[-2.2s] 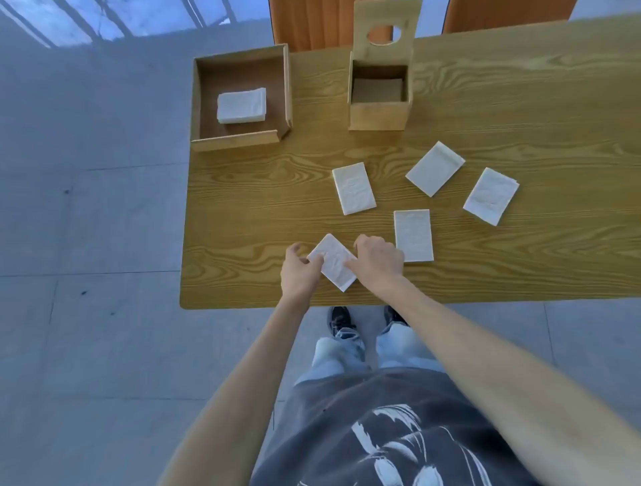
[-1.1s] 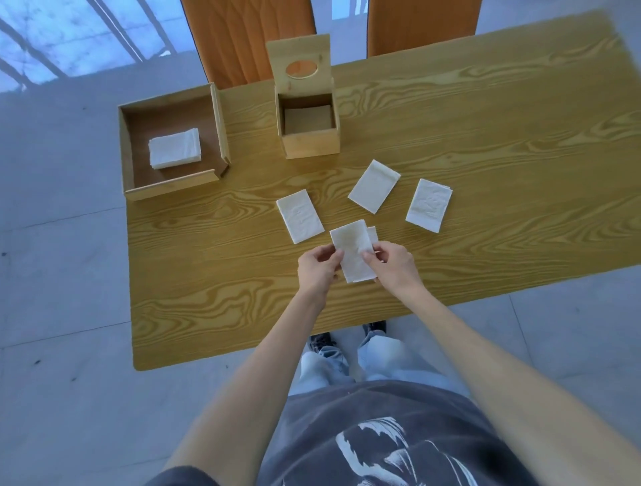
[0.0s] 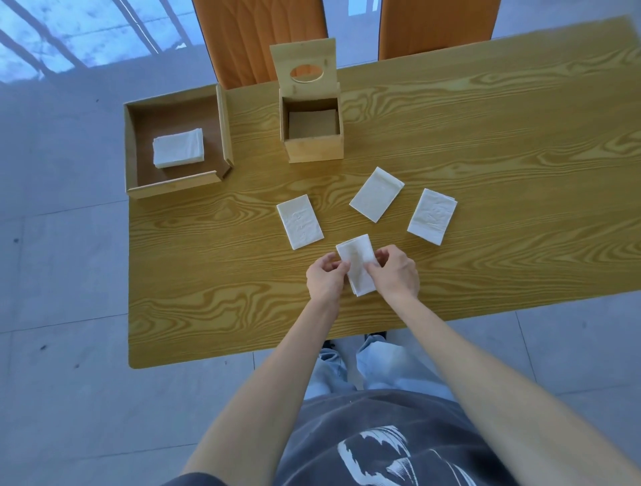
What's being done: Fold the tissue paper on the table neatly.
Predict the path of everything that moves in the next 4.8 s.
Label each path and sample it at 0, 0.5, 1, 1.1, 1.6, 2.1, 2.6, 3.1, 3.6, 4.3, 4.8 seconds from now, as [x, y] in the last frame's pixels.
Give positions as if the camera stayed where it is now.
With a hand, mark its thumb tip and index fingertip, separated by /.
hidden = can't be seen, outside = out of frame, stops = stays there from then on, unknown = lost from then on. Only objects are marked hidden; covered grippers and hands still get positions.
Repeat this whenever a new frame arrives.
folded white tissue: [358, 265] [322, 260] [275, 257] [273, 257] [276, 256] [298, 254] [327, 240] [333, 236] [334, 236] [331, 236] [325, 240]
folded white tissue: [299, 221] [299, 221] [299, 220] [300, 221] [302, 209] [306, 241] [329, 239] hidden hidden hidden hidden
folded white tissue: [377, 194] [377, 194] [377, 194] [377, 194] [377, 194] [377, 194] [377, 194] [377, 194] [374, 198] [366, 197] [348, 231]
left hand: [348, 262]/[335, 255] [315, 257]/[301, 257] [263, 256]/[263, 254] [261, 255]/[262, 252] [257, 253]/[257, 252] [288, 248]/[290, 245] [315, 236]/[310, 232] stops
right hand: [368, 260]/[377, 255] [327, 260]/[333, 247] [305, 229]/[318, 222] [303, 229]/[320, 221] [313, 221]/[317, 215] [317, 251]/[319, 242] [340, 250]/[348, 238] [373, 204]/[379, 200] [382, 190]/[402, 179] [378, 184]/[380, 182] [348, 211]/[348, 208]

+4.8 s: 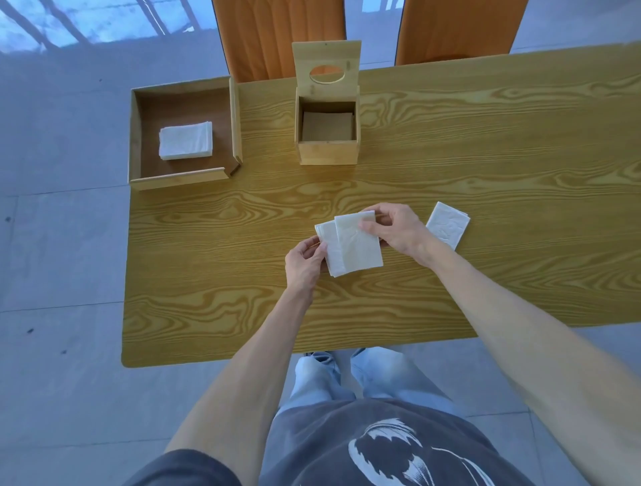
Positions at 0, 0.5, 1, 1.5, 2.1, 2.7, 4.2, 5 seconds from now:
folded white tissue: [333, 248] [341, 248] [340, 249] [341, 249] [345, 249] [346, 250] [350, 250] [340, 226]
folded white tissue: [358, 241] [345, 247] [342, 248] hidden hidden hidden hidden hidden
folded white tissue: [447, 224] [447, 224] [447, 224] [447, 224] [441, 230] [435, 232] [351, 248] hidden
left hand: [327, 244]/[322, 239] [323, 241]/[321, 239] [330, 245]/[321, 239] [330, 245]/[321, 239] [337, 243]/[326, 236] [339, 243]/[329, 237] [341, 234]/[332, 235] [335, 240]/[320, 223]
right hand: [360, 223]/[359, 218] [347, 228]/[349, 225] [344, 228]/[350, 222] [362, 228]/[370, 214] [446, 224]/[461, 212] [439, 229]/[460, 220] [351, 232]/[360, 228] [360, 232]/[356, 225]

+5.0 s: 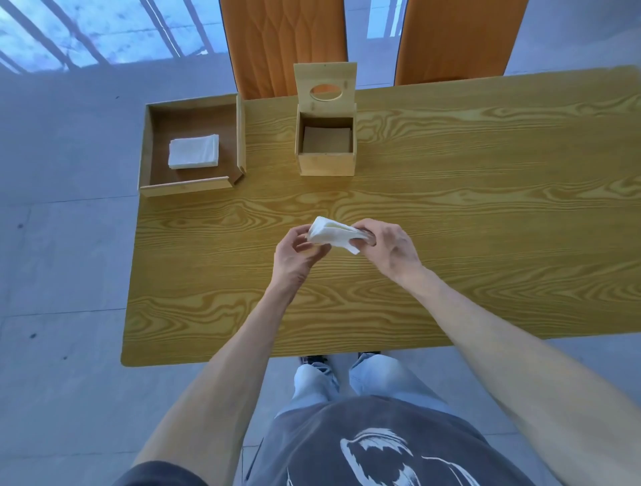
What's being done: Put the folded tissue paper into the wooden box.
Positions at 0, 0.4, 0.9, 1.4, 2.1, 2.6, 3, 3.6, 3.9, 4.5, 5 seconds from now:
folded white tissue: [338, 234] [336, 253] [336, 246] [328, 156] [326, 149] [327, 146] [329, 147] [339, 145] stops
left hand: [330, 245]/[316, 230] [323, 263]/[318, 249] [326, 252]/[322, 245] [312, 158]/[310, 149] [307, 145]/[305, 135] [308, 118]/[302, 124] [305, 121]/[296, 117] [220, 123]/[219, 128] [173, 140]/[162, 142] [173, 144]/[162, 147] [178, 150]/[178, 155]
right hand: [354, 239]/[351, 231] [354, 254]/[353, 234] [362, 246]/[358, 239] [361, 153]/[357, 147] [350, 141]/[349, 138] [348, 119]/[348, 125] [349, 121]/[352, 111] [270, 112]/[272, 112] [212, 135]/[221, 133] [213, 137]/[219, 143] [217, 148]/[214, 149]

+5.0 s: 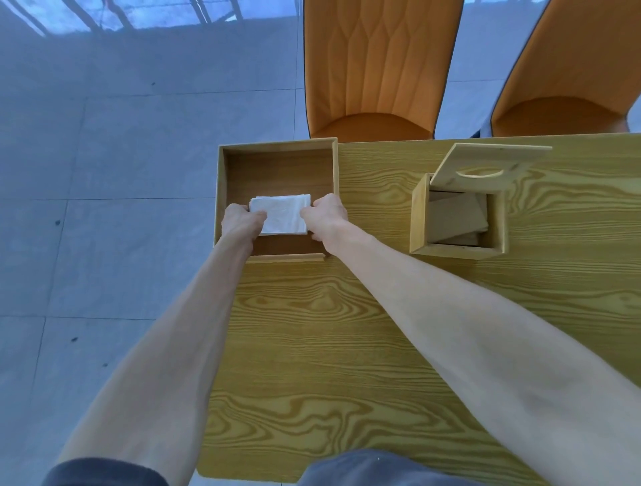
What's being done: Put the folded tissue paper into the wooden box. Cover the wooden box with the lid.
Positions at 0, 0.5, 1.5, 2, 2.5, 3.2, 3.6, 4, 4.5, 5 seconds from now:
stack of white tissues: [279, 214] [275, 221] [382, 232] [482, 221] [467, 217] [466, 218] [466, 218] [466, 218] [466, 218] hidden
wooden lid with oval hole: [482, 168] [482, 168] [482, 168] [482, 168] [482, 168] [482, 168] [482, 168] [486, 171] [485, 191] [467, 213]
left hand: [263, 214]/[259, 214] [264, 218]/[257, 212] [362, 246]/[351, 232] [459, 219]/[444, 213] [449, 200]/[430, 203] [440, 199]/[420, 194] [441, 157]/[428, 155] [473, 141]/[455, 139] [468, 187]/[451, 186] [447, 240]/[440, 228]
right hand: [311, 216]/[306, 215] [293, 218]/[295, 215] [420, 230]/[416, 212] [524, 217]/[525, 204] [510, 202]/[505, 215] [503, 199]/[529, 188] [576, 153]/[561, 151] [561, 136]/[536, 165] [556, 185]/[545, 188] [513, 241]/[518, 231]

